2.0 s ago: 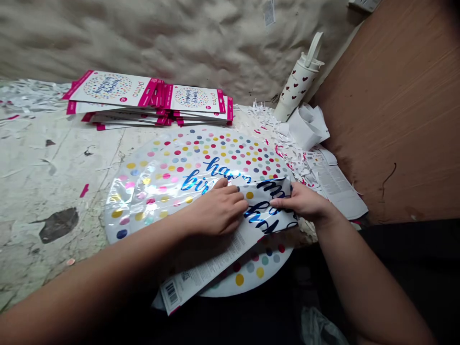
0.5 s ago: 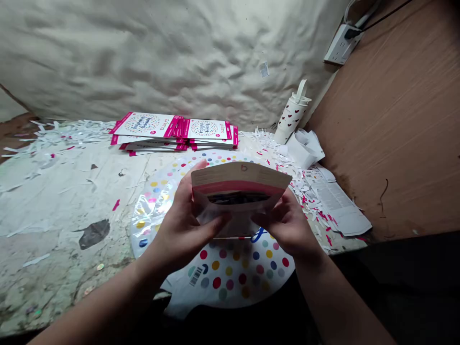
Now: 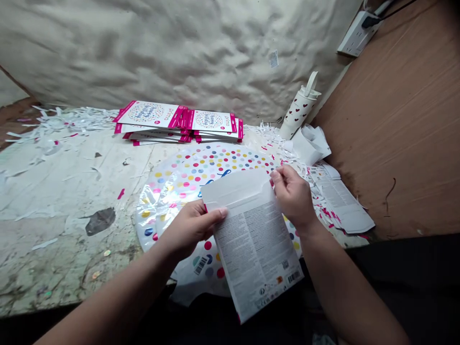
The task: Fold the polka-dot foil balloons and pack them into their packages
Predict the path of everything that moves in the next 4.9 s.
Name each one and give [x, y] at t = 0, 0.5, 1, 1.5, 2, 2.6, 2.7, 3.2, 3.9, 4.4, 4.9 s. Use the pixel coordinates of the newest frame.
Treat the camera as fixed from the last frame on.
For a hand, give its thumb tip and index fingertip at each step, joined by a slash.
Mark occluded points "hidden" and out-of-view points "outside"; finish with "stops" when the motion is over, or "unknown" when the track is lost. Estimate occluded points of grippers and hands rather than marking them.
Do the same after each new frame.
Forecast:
white and pink balloon package: [253, 244] [247, 237] [244, 230] [235, 220] [232, 209] [227, 205] [229, 205] [240, 215] [240, 185] [147, 109] [104, 172]
left hand: [229, 213]/[229, 216] [236, 231]/[227, 258] [227, 229]/[224, 251] [201, 231]/[214, 221] [218, 237]/[211, 234] [220, 228]/[218, 234] [217, 228]/[216, 229] [220, 232]/[217, 245] [193, 193]/[200, 178] [158, 120]/[161, 114] [217, 294]/[233, 296]
right hand: [272, 178]/[269, 186] [245, 220]/[237, 222] [307, 204]/[298, 197] [262, 232]/[243, 224] [247, 236]/[245, 231] [230, 244]/[223, 232] [230, 245]/[222, 234] [234, 234]/[223, 235] [262, 176]/[262, 160] [271, 232]/[265, 224] [277, 264]/[256, 253]

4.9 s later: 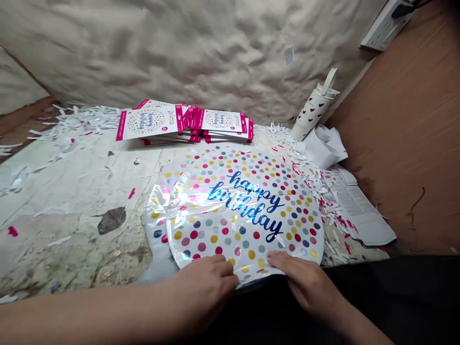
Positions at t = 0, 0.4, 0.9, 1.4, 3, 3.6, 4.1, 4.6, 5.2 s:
polka-dot birthday foil balloon: [244, 206] [245, 213] [243, 210] [246, 183] [214, 174] [208, 177] [270, 134] [221, 227] [224, 209]
left hand: [228, 306]/[244, 308] [243, 261]/[235, 266] [194, 258]/[210, 256] [190, 191]/[189, 202] [252, 220]/[247, 208] [171, 202]/[173, 205] [189, 221]/[191, 198] [234, 218]/[249, 207] [201, 177]/[203, 163]
right hand: [291, 275]/[268, 262] [259, 299]/[254, 255] [290, 274]/[265, 247] [312, 195]/[306, 197] [183, 215]/[181, 185] [196, 207]/[194, 205] [298, 156]/[291, 142] [262, 243]/[247, 237] [264, 205]/[265, 216]

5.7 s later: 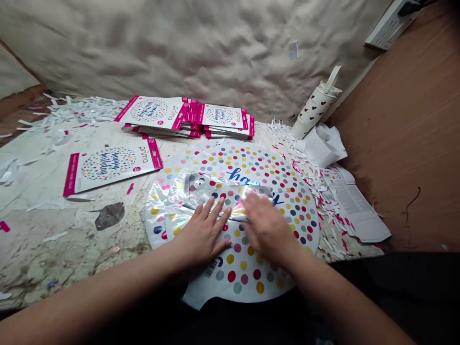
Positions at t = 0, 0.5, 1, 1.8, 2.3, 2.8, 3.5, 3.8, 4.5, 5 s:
polka-dot birthday foil balloon: [226, 211] [233, 215] [247, 244] [239, 202] [241, 199] [238, 192] [197, 208] [170, 240] [216, 271] [295, 215]
white and pink balloon package: [358, 211] [358, 211] [358, 211] [358, 211] [358, 211] [364, 204] [380, 181] [253, 200] [230, 209] [223, 226]
left hand: [230, 240]/[230, 210] [219, 227]/[229, 209] [222, 244]/[235, 238] [224, 200]/[219, 210] [214, 185]/[213, 185] [225, 189]/[228, 185] [179, 217]/[190, 197] [132, 237]/[153, 218] [194, 256]/[216, 244] [216, 238]/[214, 224]
right hand: [252, 217]/[247, 196] [260, 250]/[257, 235] [262, 244]/[250, 241] [231, 200]/[231, 182] [235, 197]/[234, 179] [330, 199]/[356, 185] [418, 183]/[416, 185] [285, 230]/[276, 221] [233, 282]/[230, 261] [303, 214]/[299, 207]

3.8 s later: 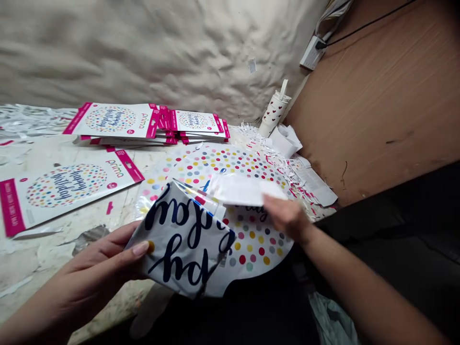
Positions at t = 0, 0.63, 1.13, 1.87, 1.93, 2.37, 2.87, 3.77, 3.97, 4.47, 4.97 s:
polka-dot birthday foil balloon: [185, 240] [237, 248] [279, 198] [267, 195] [264, 193] [258, 200] [256, 165] hidden hidden hidden hidden
white and pink balloon package: [246, 192] [234, 199] [224, 221] [222, 225] [222, 225] [220, 223] [258, 166] [245, 214] [247, 217] [253, 215] [240, 207]
left hand: [149, 244]/[162, 224] [217, 240]/[230, 229] [221, 232]/[215, 222] [255, 210]/[252, 208] [255, 210]/[252, 209] [250, 204]/[249, 203] unknown
right hand: [276, 208]/[268, 203] [253, 250]/[244, 239] [285, 195]/[280, 191] [269, 192]/[265, 192] [267, 188]/[264, 189] [253, 195]/[251, 191] [273, 177]/[268, 167] [242, 207]/[235, 211] [243, 206]/[237, 212] [268, 182]/[262, 183] [259, 205]/[244, 198]

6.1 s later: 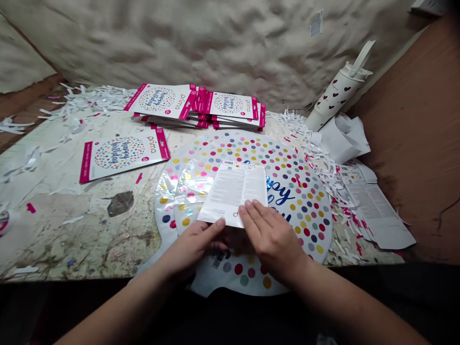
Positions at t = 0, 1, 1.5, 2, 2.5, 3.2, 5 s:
white and pink balloon package: [236, 195] [243, 187] [261, 190] [293, 175] [111, 150] [108, 149] [108, 149]
polka-dot birthday foil balloon: [252, 198] [252, 198] [252, 198] [252, 198] [252, 198] [255, 201] [252, 171]
left hand: [232, 228]/[233, 241] [232, 217]/[230, 228] [241, 214]/[238, 227] [230, 224]/[228, 181] [124, 167]/[133, 159] [230, 278]/[229, 277] unknown
right hand: [252, 224]/[241, 210] [248, 223]/[241, 219] [263, 220]/[259, 226] [305, 193]/[307, 174] [270, 266]/[256, 246] [279, 270]/[258, 263] [316, 179]/[315, 188]

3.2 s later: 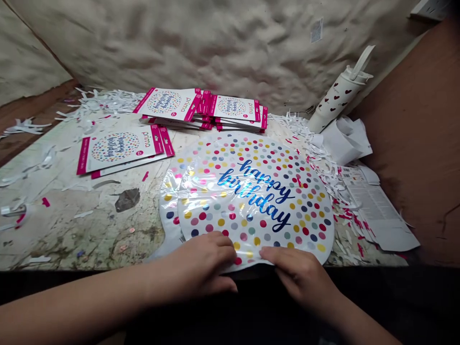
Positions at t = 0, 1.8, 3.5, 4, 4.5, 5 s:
polka-dot birthday foil balloon: [255, 196] [254, 171] [220, 162] [219, 159] [274, 139] [234, 204]
right hand: [278, 266]/[258, 258] [317, 179]/[316, 189] [202, 204]/[186, 185] [213, 179]/[210, 180] [301, 175]/[290, 157] [268, 230]/[251, 222]

